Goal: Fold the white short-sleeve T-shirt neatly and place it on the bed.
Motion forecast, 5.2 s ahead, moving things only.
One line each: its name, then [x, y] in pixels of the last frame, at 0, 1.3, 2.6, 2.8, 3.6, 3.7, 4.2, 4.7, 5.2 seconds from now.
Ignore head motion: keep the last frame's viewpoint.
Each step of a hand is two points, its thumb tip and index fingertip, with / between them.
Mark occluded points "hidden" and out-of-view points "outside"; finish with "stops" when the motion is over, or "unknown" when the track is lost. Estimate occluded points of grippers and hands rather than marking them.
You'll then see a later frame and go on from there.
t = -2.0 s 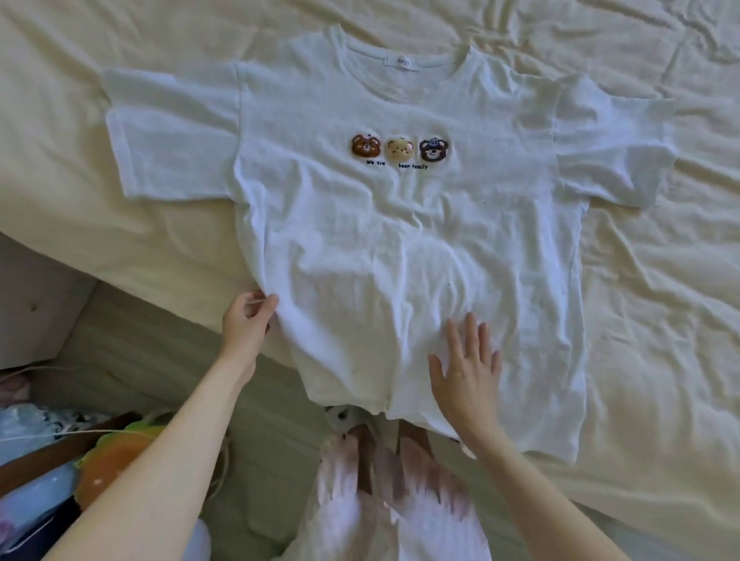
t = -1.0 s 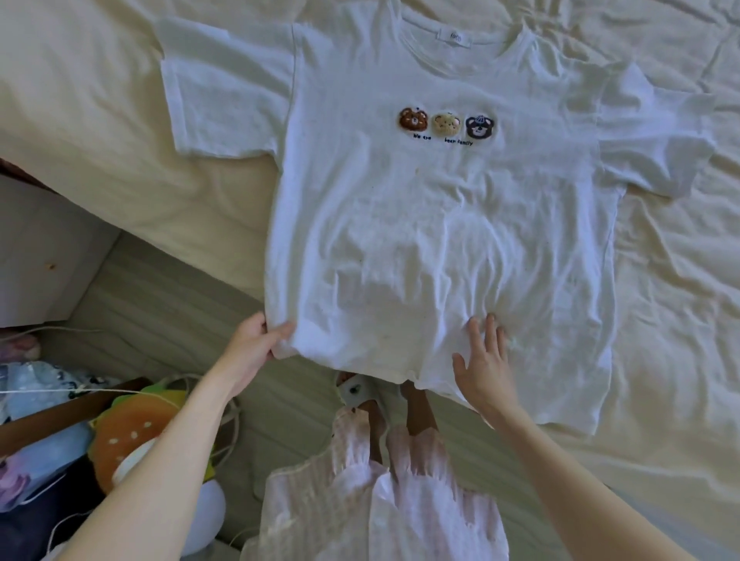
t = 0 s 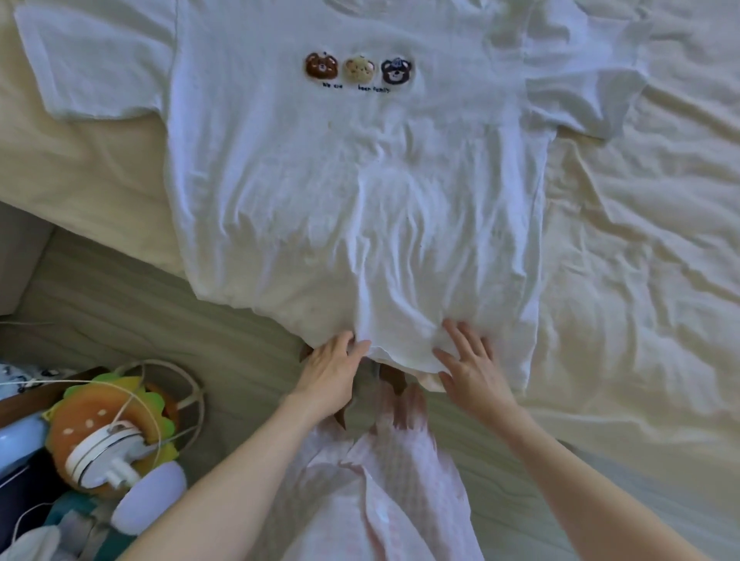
white T-shirt with bear print: [358, 162] [449, 83] [412, 108] [395, 121] [337, 117] [333, 124] [314, 107] [369, 158] [379, 167]
left hand: [340, 365]/[366, 332] [417, 94]/[417, 93] [433, 23]/[415, 32] [423, 62]/[413, 25] [66, 67]/[30, 46] [48, 63]/[33, 85] [30, 8]/[36, 10] [204, 116]/[207, 107] [160, 121]/[161, 112]
right hand: [437, 367]/[432, 342] [574, 68]/[574, 57] [483, 164]/[479, 165] [463, 203]/[460, 172] [193, 136]/[191, 89] [158, 133]/[153, 85] [181, 103]/[195, 81] [322, 73]/[342, 83] outside/[307, 26]

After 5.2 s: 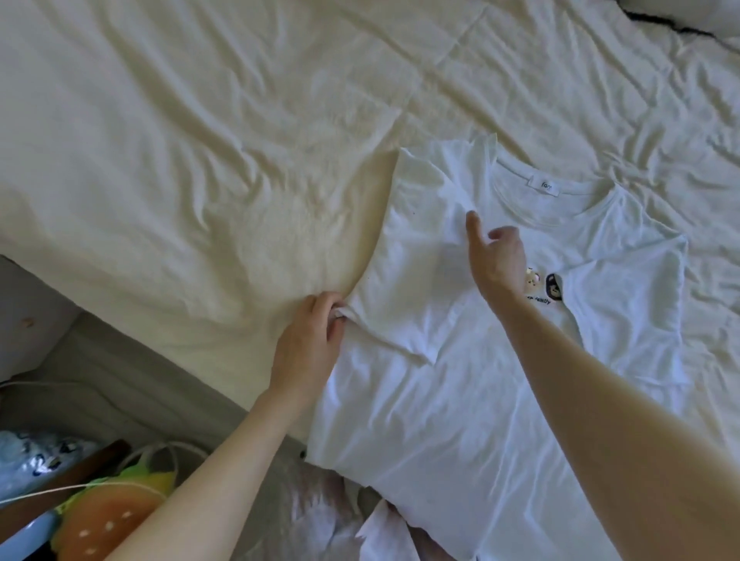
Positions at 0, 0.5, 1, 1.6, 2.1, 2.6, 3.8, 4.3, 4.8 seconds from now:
white T-shirt with bear print: [509, 353] [502, 352] [503, 355] [502, 356] [501, 349] [501, 355] [492, 363] [487, 358] [526, 422]
left hand: [339, 316]/[341, 305] [340, 313]/[343, 305] [364, 312]/[347, 293] [365, 308]/[357, 303] [345, 312]/[333, 334] [343, 308]/[343, 329] [335, 555]/outside outside outside
right hand: [472, 215]/[487, 234] [490, 268]/[505, 274] [424, 331]/[435, 346] [465, 232]/[481, 228] [390, 156]/[398, 166] [484, 231]/[486, 234] outside/[593, 533] outside outside

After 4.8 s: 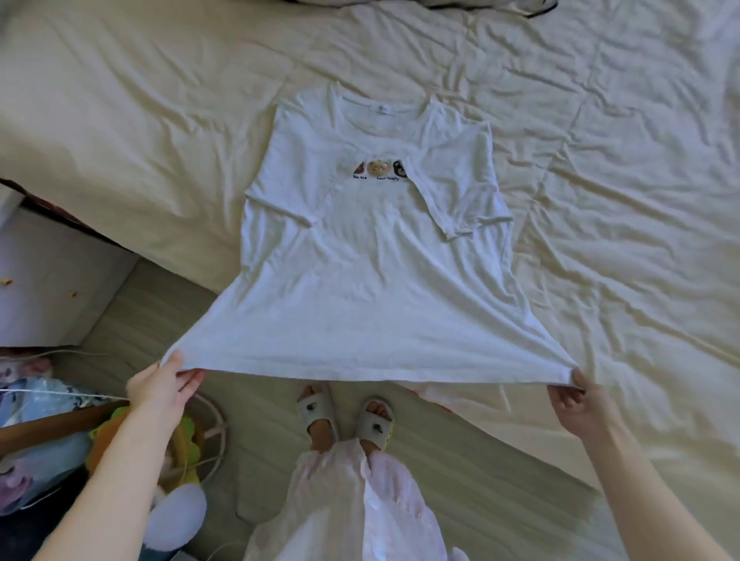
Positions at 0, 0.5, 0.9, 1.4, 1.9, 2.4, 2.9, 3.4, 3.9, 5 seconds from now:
white T-shirt with bear print: [377, 243] [382, 188] [374, 165] [379, 182] [381, 183] [380, 183] [381, 176] [438, 146] [446, 173] [449, 223]
left hand: [186, 355]/[183, 356] [173, 175]/[175, 171] [207, 80]/[217, 83] [235, 105]/[230, 100] [252, 195]/[240, 203] [245, 205]/[243, 214] [251, 202]/[252, 206] [481, 138]/[476, 138] [395, 235]/[403, 217] [383, 248]/[382, 248]
right hand: [564, 368]/[564, 370] [604, 208]/[601, 210] [561, 106]/[555, 112] [510, 130]/[510, 126] [483, 226]/[493, 216] [519, 229]/[520, 238] [401, 238]/[403, 221] [510, 194]/[494, 195] [511, 202]/[512, 200] [514, 281]/[515, 277]

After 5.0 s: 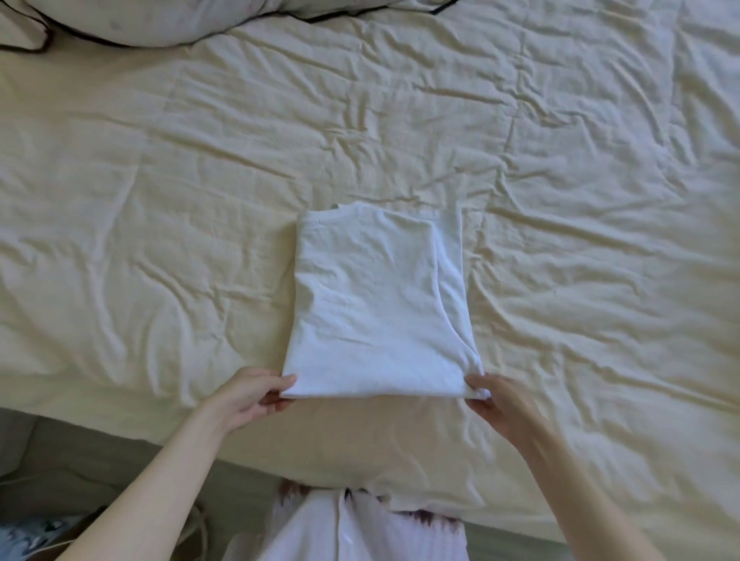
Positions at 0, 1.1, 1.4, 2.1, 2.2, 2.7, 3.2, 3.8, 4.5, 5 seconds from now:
white T-shirt with bear print: [382, 303] [377, 271] [378, 269] [378, 271] [379, 275] [414, 440] outside outside outside outside
left hand: [298, 383]/[296, 384] [358, 293]/[345, 244] [350, 284]/[338, 242] [309, 261]/[307, 259] [309, 267]/[307, 263] [310, 437]/[315, 425] outside outside outside outside
right hand: [462, 383]/[463, 378] [405, 279]/[407, 247] [413, 267]/[411, 247] [447, 268]/[446, 266] [452, 274]/[450, 271] [542, 528]/[533, 509] outside outside outside outside

